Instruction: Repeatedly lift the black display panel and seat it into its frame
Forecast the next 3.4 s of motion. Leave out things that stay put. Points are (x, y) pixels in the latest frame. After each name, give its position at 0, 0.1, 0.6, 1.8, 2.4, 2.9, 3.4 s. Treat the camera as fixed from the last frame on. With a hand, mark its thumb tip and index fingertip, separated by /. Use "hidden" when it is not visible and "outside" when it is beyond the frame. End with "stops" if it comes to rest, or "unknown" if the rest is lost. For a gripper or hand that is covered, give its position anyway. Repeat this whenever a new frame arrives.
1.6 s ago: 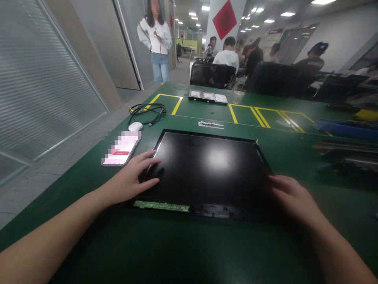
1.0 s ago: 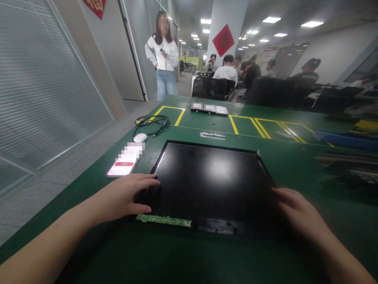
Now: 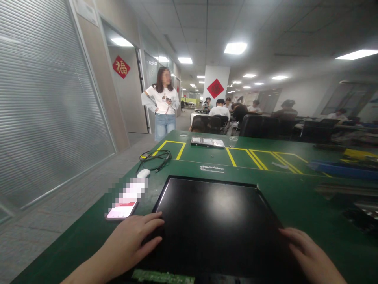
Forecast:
left hand: (158, 238)/(165, 226) (157, 230)/(165, 220) (151, 224)/(164, 219) (151, 209)/(158, 202) (164, 215)/(156, 201) (162, 216)/(160, 202) (160, 217)/(160, 201)
right hand: (289, 241)/(278, 233) (290, 241)/(278, 233) (291, 244)/(277, 232) (292, 245)/(276, 231) (291, 244)/(277, 232) (284, 242)/(277, 230) (282, 239)/(277, 225)

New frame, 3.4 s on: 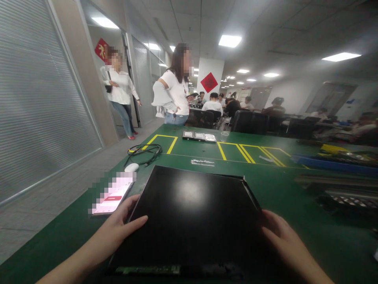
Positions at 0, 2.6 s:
black display panel: (198, 211) (305, 217)
left hand: (147, 211)/(148, 195) (153, 232)/(162, 214)
right hand: (263, 225)/(260, 213) (324, 224)/(316, 214)

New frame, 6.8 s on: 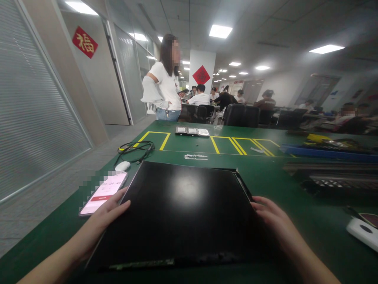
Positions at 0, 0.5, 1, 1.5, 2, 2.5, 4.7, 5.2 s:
black display panel: (185, 205) (189, 206) (191, 203) (190, 202) (191, 202) (191, 202) (195, 205) (196, 205)
left hand: (133, 193)/(137, 184) (145, 204)/(144, 186) (146, 197)/(140, 187) (142, 199)/(141, 189) (144, 201)/(139, 189) stops
right hand: (257, 209)/(252, 199) (259, 209)/(253, 202) (254, 211)/(250, 207) (252, 212)/(248, 208) stops

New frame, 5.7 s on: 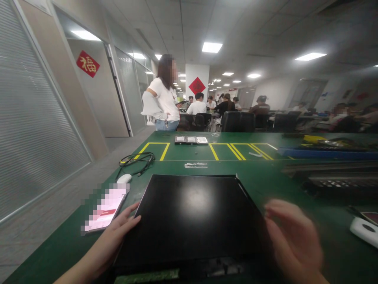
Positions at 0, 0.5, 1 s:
right hand: (267, 216)/(263, 207) (255, 215)/(251, 208) (256, 217)/(251, 209)

